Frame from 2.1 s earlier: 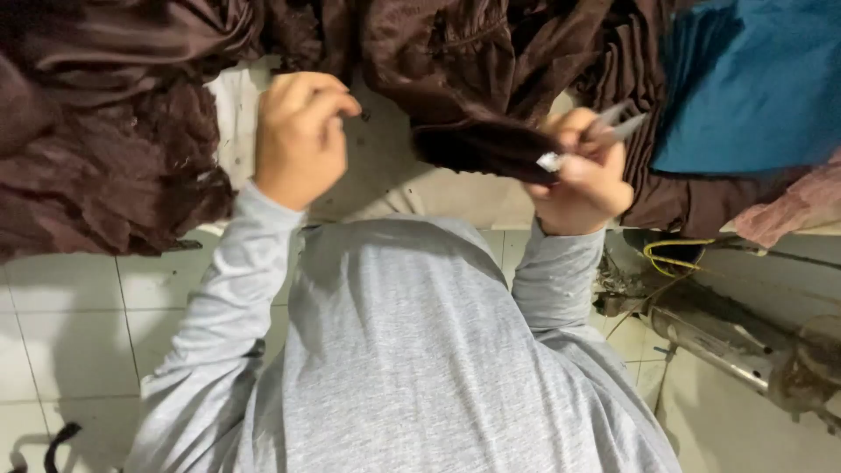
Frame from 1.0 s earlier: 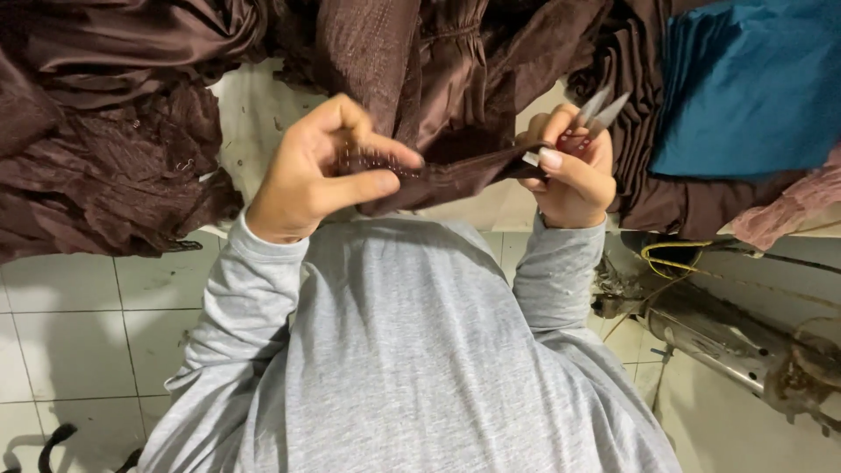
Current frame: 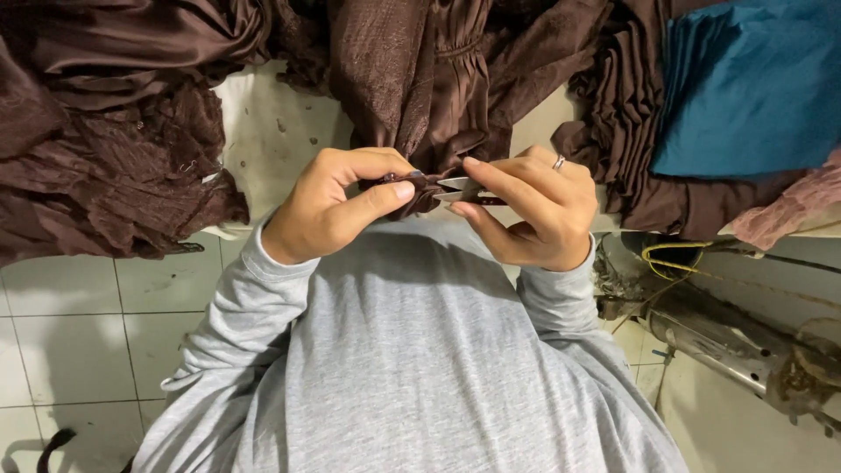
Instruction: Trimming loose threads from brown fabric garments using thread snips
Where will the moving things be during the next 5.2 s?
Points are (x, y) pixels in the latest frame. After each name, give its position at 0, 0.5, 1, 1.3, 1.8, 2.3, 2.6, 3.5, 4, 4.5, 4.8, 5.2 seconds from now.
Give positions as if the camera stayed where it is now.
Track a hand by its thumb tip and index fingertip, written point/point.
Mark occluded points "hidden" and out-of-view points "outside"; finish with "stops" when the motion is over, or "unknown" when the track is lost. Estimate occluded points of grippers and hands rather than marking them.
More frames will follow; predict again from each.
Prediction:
red-handled thread snips: (473, 192) (464, 193) (469, 192) (477, 185) (464, 189) (478, 172) (498, 160) (463, 178) stops
left hand: (409, 187)/(422, 202) (417, 186)/(426, 211) (412, 183)/(419, 211) (405, 183)/(420, 201) (408, 185)/(422, 205) (392, 170)/(407, 190) (396, 159)/(362, 165) (398, 168)/(382, 183) (401, 164)/(378, 179) (395, 158)/(359, 175) (394, 158)/(364, 175) (402, 166)/(374, 183)
right hand: (457, 195)/(460, 163) (455, 192)/(447, 168) (461, 191)/(450, 173) (466, 200)/(464, 168) (455, 189)/(444, 169) (434, 189)/(435, 154) (468, 172)/(470, 177) (442, 181)/(455, 157) (443, 180)/(459, 159) (446, 176)/(458, 157) (444, 179)/(461, 153) (446, 177)/(455, 159)

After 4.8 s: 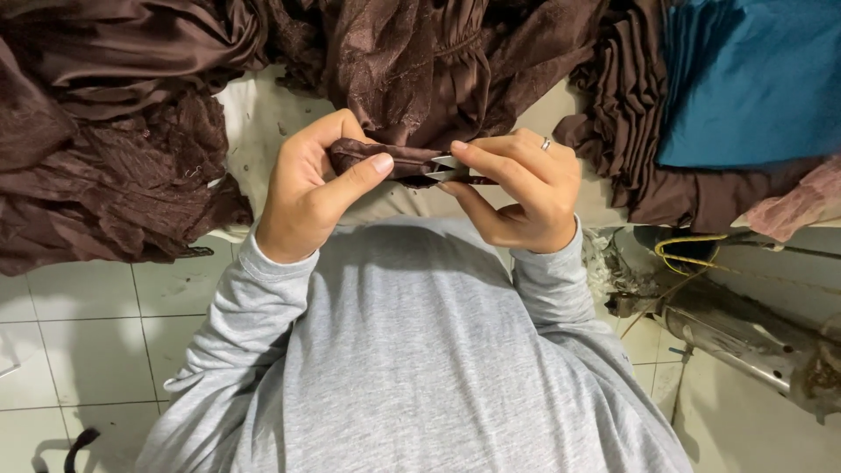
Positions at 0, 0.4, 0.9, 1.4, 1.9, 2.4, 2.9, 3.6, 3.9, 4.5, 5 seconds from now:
brown satin garment: (423, 79) (425, 80) (422, 80) (423, 81) (420, 80) (418, 74) (445, 83) (438, 87) (424, 88) (427, 93) (423, 101)
red-handled thread snips: (463, 171) (456, 171) (521, 117) (492, 159) (483, 131) (482, 139) (490, 162) (502, 149) (502, 139) (464, 194) (460, 198)
left hand: (387, 155)/(358, 172) (395, 162)/(368, 180) (373, 155)/(343, 174) (357, 135)/(333, 151) (352, 120)/(328, 146) (313, 97)/(289, 124) (415, 153)/(426, 112) (439, 166)/(441, 173) (427, 169)/(430, 186) (426, 180)/(434, 202) (423, 185)/(431, 209)
right hand: (439, 174)/(455, 147) (440, 173)/(448, 153) (518, 124)/(518, 96) (446, 158)/(451, 146) (440, 165)/(461, 98) (462, 143)/(458, 135) (473, 168)/(469, 176) (467, 153)/(468, 147) (501, 114)/(467, 96) (442, 195)/(443, 178) (444, 196)/(444, 184)

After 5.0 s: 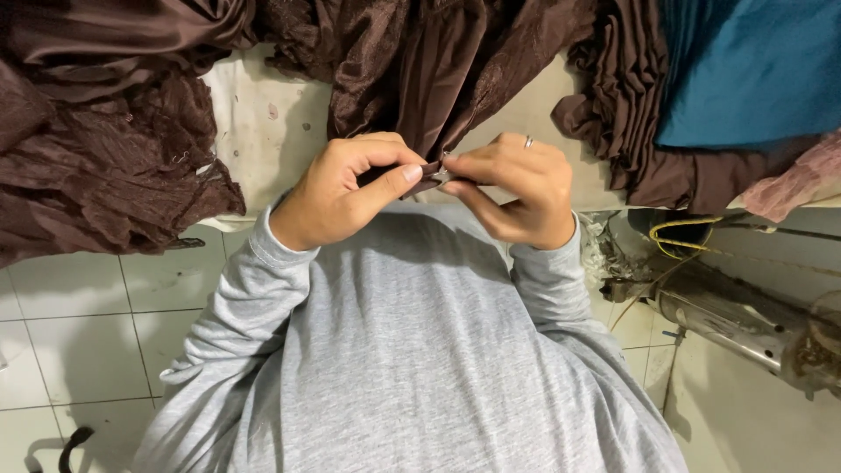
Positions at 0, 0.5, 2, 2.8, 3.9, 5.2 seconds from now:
brown satin garment: (418, 76) (405, 56) (201, 47) outside outside outside
red-handled thread snips: (457, 179) (448, 159) (260, 181) (228, 121) (291, 89) (306, 100)
left hand: (419, 165)/(427, 191) (362, 145)/(379, 141) (156, 142)/(184, 139) (163, 106)/(201, 104) outside (221, 89)/(238, 81)
right hand: (441, 178)/(440, 165) (410, 163)/(434, 153) (262, 183)/(258, 98) (207, 122)/(201, 92) (255, 88)/(275, 77) (246, 93)/(269, 57)

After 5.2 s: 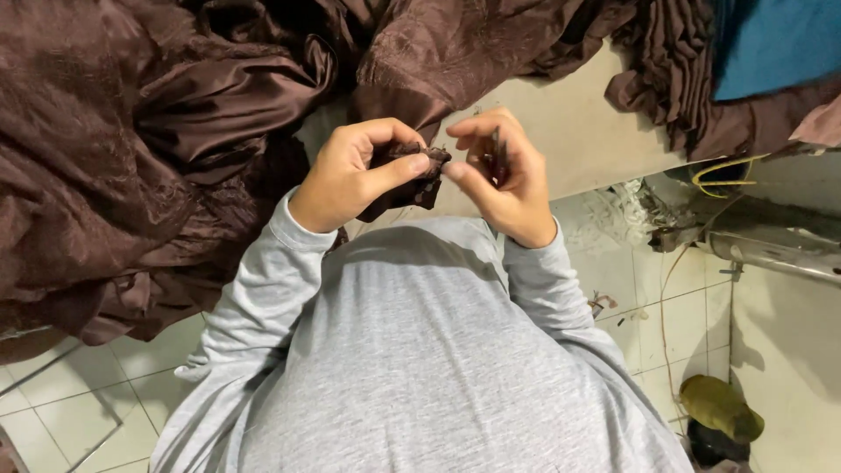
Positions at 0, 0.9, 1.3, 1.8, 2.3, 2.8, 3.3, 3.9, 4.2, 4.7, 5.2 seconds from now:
red-handled thread snips: (497, 155) (484, 175) (485, 173) (479, 174) (477, 172) (492, 165) (478, 173) (480, 168) (476, 167) (474, 165) (495, 155)
left hand: (431, 163)/(436, 152) (432, 147)/(441, 136) (438, 151)/(448, 139) (434, 151)/(446, 147) (434, 151)/(448, 146) (437, 152)/(450, 147) (431, 148)/(444, 139) stops
right hand: (448, 161)/(455, 127) (457, 170)/(467, 152) (459, 167)/(467, 151) (453, 167)/(463, 153) (459, 162)/(462, 152) (474, 152)/(479, 139) (453, 162)/(462, 149) (459, 156)/(464, 143) (452, 157)/(458, 144) (451, 155)/(454, 142) (470, 143)/(472, 136)

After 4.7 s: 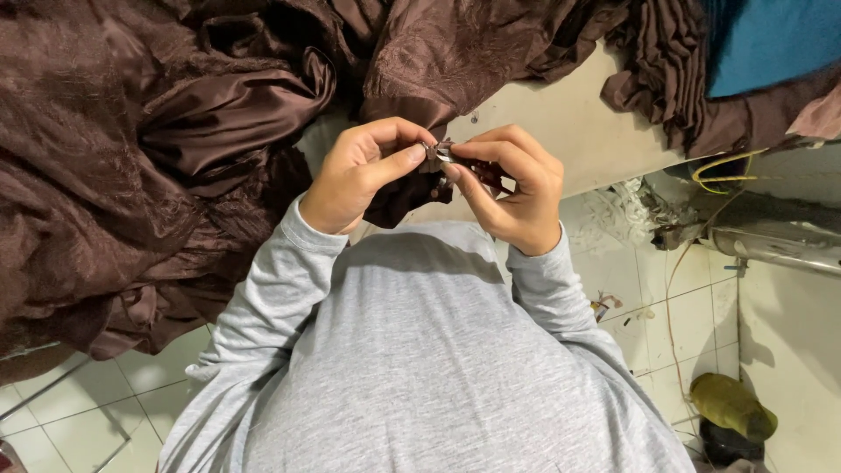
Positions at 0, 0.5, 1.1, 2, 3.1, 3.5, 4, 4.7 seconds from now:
red-handled thread snips: (473, 167) (494, 157) (482, 145) (474, 194) (477, 187) (476, 187) (481, 186) (495, 185)
left hand: (431, 151)/(443, 142) (429, 152)/(439, 143) (423, 153)/(424, 107) (430, 168)/(425, 136) (434, 163)/(432, 141) (433, 160)/(427, 135) (425, 160)/(418, 124) (427, 169)/(411, 130)
right hand: (450, 158)/(453, 145) (468, 145)/(470, 138) (440, 154)/(446, 132) (447, 187)/(462, 165) (449, 173)/(464, 160) (450, 175)/(463, 162) (457, 175)/(472, 157) (461, 179)/(480, 131)

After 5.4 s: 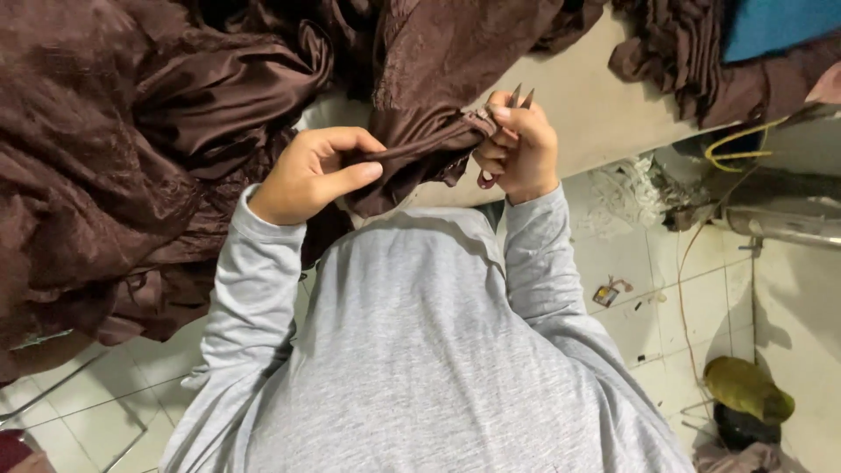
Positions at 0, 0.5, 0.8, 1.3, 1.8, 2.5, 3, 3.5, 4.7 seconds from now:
brown satin garment: (434, 72) (438, 57) (422, 65) (459, 69) (490, 72) (356, 157) (367, 155) (372, 116) (389, 127)
red-handled thread snips: (506, 129) (484, 151) (452, 156) (539, 155) (541, 173) (524, 129) (478, 116) (561, 163) (489, 156)
left hand: (380, 167)/(391, 162) (377, 152)/(390, 142) (352, 111)/(349, 92) (353, 113)/(356, 108) (374, 113)/(393, 102) (339, 360)/(345, 369) (386, 196)/(364, 181) (359, 121)/(364, 125) (358, 130)/(373, 149)
right hand: (497, 111)/(508, 127) (480, 113)/(473, 133) (422, 153)/(454, 148) (528, 94)/(527, 90) (552, 77)/(539, 98) (503, 86)/(506, 106) (457, 142)/(469, 108) (552, 139)/(553, 141) (463, 108)/(457, 115)

